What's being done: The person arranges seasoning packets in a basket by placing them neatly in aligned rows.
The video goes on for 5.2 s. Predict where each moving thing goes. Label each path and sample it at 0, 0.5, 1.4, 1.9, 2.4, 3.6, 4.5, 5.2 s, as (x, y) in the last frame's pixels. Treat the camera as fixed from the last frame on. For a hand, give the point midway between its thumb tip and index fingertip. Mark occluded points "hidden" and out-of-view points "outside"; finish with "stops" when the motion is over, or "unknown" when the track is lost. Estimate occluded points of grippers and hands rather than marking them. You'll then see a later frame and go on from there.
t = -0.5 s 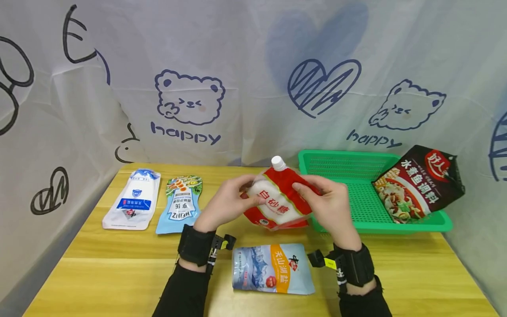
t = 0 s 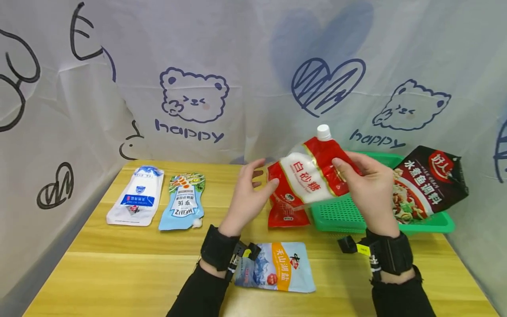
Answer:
red and white sugar pouch with spout: (311, 174) (353, 155) (383, 173) (396, 181) (395, 182) (398, 183) stops
red dried chili packet: (287, 212) (287, 212) (287, 212) (287, 212) (287, 212) (287, 212) (293, 204) (289, 199)
left hand: (269, 170) (294, 183) (306, 193) (306, 193) (306, 193) (307, 193) (286, 173) (278, 189)
right hand: (330, 156) (373, 138) (396, 150) (409, 159) (407, 161) (325, 211) (320, 221) (320, 221)

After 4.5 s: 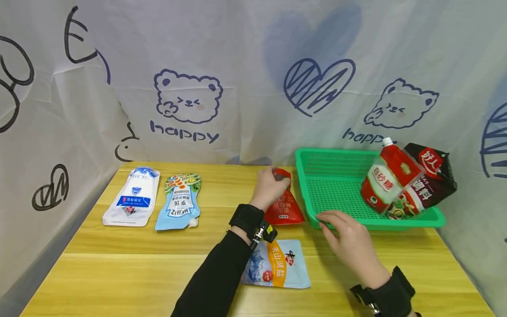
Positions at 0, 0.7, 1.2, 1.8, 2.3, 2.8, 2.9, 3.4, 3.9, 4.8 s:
red dried chili packet: (284, 200) (281, 197) (278, 195) (261, 182) (252, 178) (252, 188) (252, 188) (255, 188) (257, 189) (267, 183)
left hand: (280, 172) (273, 187) (269, 181) (253, 170) (243, 167) (243, 173) (243, 173) (246, 173) (248, 175) (253, 178)
right hand: (313, 218) (313, 218) (313, 218) (313, 217) (312, 217) (303, 200) (300, 193) (276, 176) (265, 176) (275, 172)

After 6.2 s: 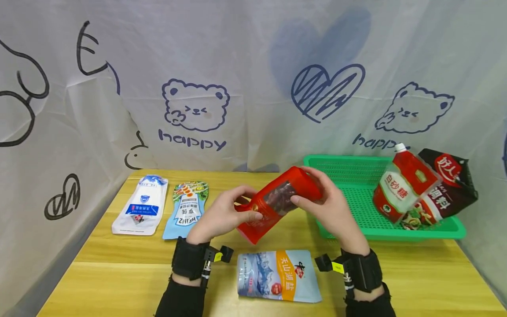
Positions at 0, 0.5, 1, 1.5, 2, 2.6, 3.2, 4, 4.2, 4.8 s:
red dried chili packet: (276, 202) (276, 207) (276, 199) (273, 184) (271, 186) (272, 195) (270, 195) (265, 179) (262, 180) (262, 182)
left hand: (260, 203) (260, 206) (250, 189) (248, 184) (246, 182) (253, 188) (252, 187) (257, 183) stops
right hand: (294, 180) (291, 185) (299, 178) (303, 175) (301, 175) (286, 189) (281, 198) (277, 190) (274, 190) (277, 185)

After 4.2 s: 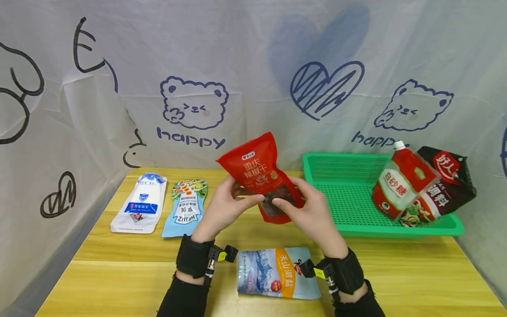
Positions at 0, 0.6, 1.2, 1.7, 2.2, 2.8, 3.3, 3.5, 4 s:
red dried chili packet: (261, 178) (261, 181) (270, 193) (278, 188) (314, 163) (364, 161) (382, 169) (383, 173) (381, 182)
left hand: (257, 182) (255, 183) (261, 190) (261, 186) (257, 180) (288, 190) (306, 194) (309, 197) (313, 203)
right hand: (273, 188) (276, 183) (276, 186) (283, 184) (320, 166) (367, 163) (381, 172) (381, 176) (383, 182)

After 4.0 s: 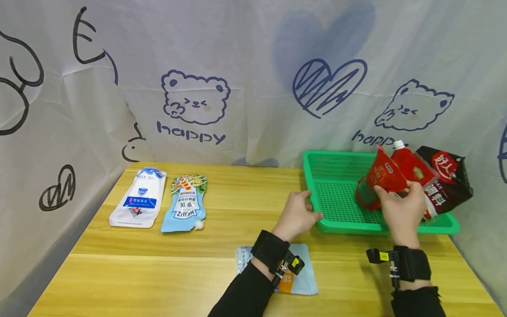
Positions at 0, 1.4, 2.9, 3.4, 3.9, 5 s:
left hand: (312, 200) (311, 201) (313, 195) (288, 214) (265, 250) (260, 255)
right hand: (382, 181) (395, 181) (326, 224) stops

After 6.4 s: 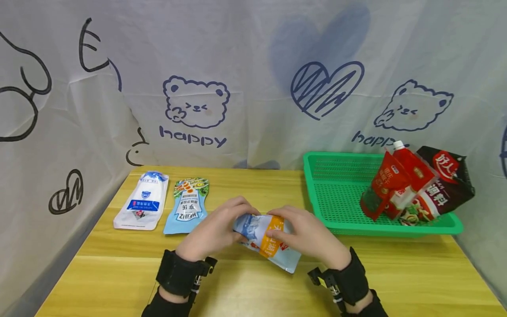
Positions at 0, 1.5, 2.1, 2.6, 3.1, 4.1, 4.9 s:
light blue salt packet with orange band: (268, 239) (273, 236) (270, 239) (268, 215) (265, 199) (268, 204) (269, 220)
left hand: (251, 225) (261, 225) (258, 225) (250, 209) (243, 199) (252, 204) (253, 206)
right hand: (264, 219) (271, 221) (269, 222) (279, 197) (282, 195) (284, 199) (278, 206)

